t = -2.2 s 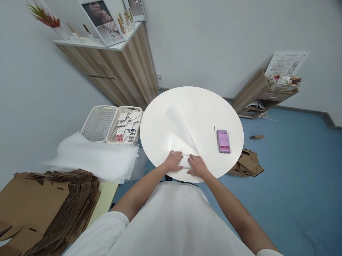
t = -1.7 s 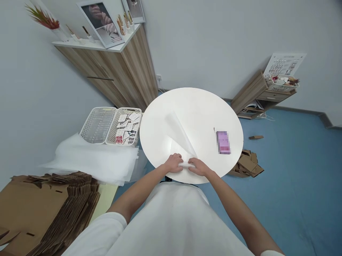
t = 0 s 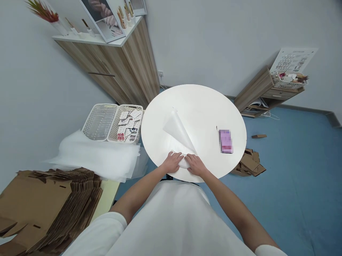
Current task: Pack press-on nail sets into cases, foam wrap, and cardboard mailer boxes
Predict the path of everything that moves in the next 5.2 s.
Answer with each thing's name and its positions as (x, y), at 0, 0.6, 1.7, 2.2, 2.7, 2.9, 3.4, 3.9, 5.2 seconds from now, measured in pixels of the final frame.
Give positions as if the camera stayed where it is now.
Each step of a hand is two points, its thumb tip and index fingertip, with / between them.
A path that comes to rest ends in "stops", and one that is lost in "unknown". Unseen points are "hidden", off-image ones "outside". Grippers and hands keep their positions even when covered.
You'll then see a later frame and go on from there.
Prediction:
white foam-wrapped nail case: (184, 156) (184, 146) (185, 148) (185, 158) (183, 150) (182, 150) (184, 150) (184, 162) (184, 151)
left hand: (179, 166)/(185, 157) (181, 149)/(180, 145) (180, 157)/(184, 147) (180, 164)/(181, 158) (171, 150)/(171, 152) (169, 150)/(170, 151) (179, 159)/(182, 149) (179, 167)/(181, 160) (183, 159)/(184, 152)
right hand: (188, 169)/(184, 158) (191, 149)/(189, 147) (191, 159)/(189, 149) (192, 166)/(190, 159) (194, 150)/(195, 153) (194, 150)/(195, 151) (190, 160)/(189, 152) (191, 170)/(190, 165) (197, 156)/(202, 152)

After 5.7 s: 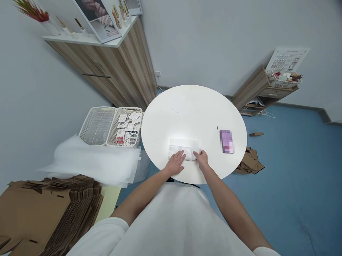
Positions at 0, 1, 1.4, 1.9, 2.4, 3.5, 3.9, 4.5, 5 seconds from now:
white foam-wrapped nail case: (185, 151) (180, 150) (176, 152) (178, 151) (182, 151) (183, 151) (182, 155) (182, 157) (183, 153)
left hand: (183, 168)/(186, 156) (183, 168)/(187, 156) (174, 165)/(165, 156) (176, 154)/(175, 151) (181, 160)/(184, 155) (180, 159)/(185, 151) (178, 168)/(183, 153) (179, 160)/(179, 157) (179, 156)/(177, 153)
right hand: (194, 152)/(197, 150) (190, 158)/(188, 149) (186, 161)/(183, 151) (185, 161)/(182, 151) (186, 160)/(183, 151) (183, 164)/(183, 151) (183, 166)/(181, 154) (184, 159)/(184, 158) (186, 159)/(190, 151)

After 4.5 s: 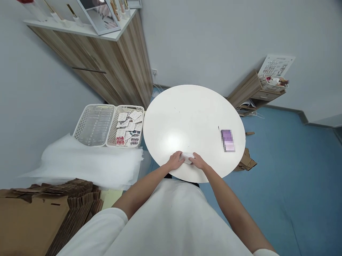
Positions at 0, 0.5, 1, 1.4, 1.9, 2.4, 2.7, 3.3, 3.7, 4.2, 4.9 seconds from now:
white foam-wrapped nail case: (187, 156) (187, 152) (185, 152) (184, 152) (167, 141) (152, 130) stops
brown cardboard mailer box: (29, 224) (29, 224) (29, 224) (29, 224) (29, 224) (29, 224) (29, 224) (29, 224) (29, 224) (29, 224) (10, 236)
left hand: (184, 159)/(183, 156) (183, 155)/(181, 152) (182, 154)/(178, 154) (182, 154)/(177, 156) (164, 145)/(161, 144) (154, 142)/(150, 133) (154, 142)/(150, 133) (156, 156)/(153, 150) (135, 187)/(133, 181) (61, 233)/(56, 230) (46, 235)/(58, 232)
right hand: (189, 158)/(188, 158) (190, 158)/(193, 150) (191, 157)/(191, 153) (192, 154)/(192, 153) (171, 145)/(174, 142) (158, 134)/(159, 132) (158, 134)/(159, 132) (164, 147)/(165, 142) (143, 171)/(143, 169) (73, 199)/(60, 195) (48, 198)/(57, 194)

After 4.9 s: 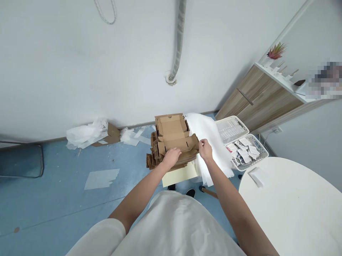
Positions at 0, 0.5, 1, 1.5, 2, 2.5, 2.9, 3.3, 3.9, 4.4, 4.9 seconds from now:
brown cardboard mailer box: (174, 135) (176, 134) (180, 132) (229, 157) (297, 230) outside (297, 253) (295, 252) (291, 248) stops
left hand: (181, 152)/(180, 156) (180, 151)/(180, 153) (181, 154)/(179, 148) (204, 164)/(201, 151) (256, 204)/(259, 192) (272, 229)/(276, 220) (271, 222)/(271, 213) outside/(277, 246) (268, 251)/(283, 242) (271, 248)/(294, 242) (274, 250)/(296, 244)
right hand: (201, 142)/(199, 143) (198, 151)/(198, 148) (206, 142)/(204, 145) (254, 182)/(250, 185) outside outside outside outside outside outside outside/(300, 254)

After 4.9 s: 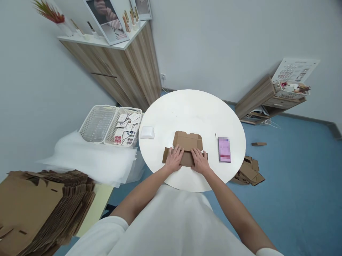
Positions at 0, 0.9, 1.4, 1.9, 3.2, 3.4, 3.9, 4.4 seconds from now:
left hand: (181, 166)/(184, 150) (172, 160)/(172, 157) (174, 156)/(172, 155) (172, 156)/(171, 155) (177, 171)/(176, 148) (178, 171)/(177, 148) (179, 173)/(177, 150) (182, 172)/(181, 148)
right hand: (192, 167)/(190, 150) (191, 167)/(189, 151) (189, 168)/(188, 150) (189, 173)/(187, 151) (198, 165)/(202, 159) (195, 164)/(196, 158) (196, 163)/(198, 163) (199, 162)/(200, 162)

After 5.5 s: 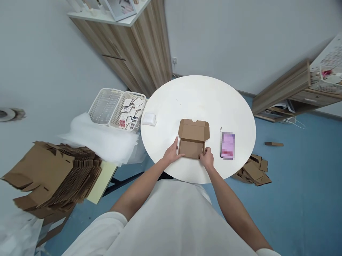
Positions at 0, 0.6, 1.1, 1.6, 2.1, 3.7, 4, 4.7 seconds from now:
white foam-wrapped nail case: (149, 119) (149, 119) (149, 119) (150, 119) (177, 138) (189, 148) stops
left hand: (185, 155)/(177, 138) (182, 153)/(178, 141) (148, 127)/(143, 122) (147, 124)/(146, 121) (172, 141)/(170, 141) (186, 150)/(176, 139) stops
right hand: (202, 155)/(204, 151) (198, 151)/(206, 147) (159, 132)/(164, 127) (152, 121)/(156, 120) (181, 143)/(184, 142) (204, 159)/(210, 153) (201, 159)/(210, 144) (198, 152)/(205, 140)

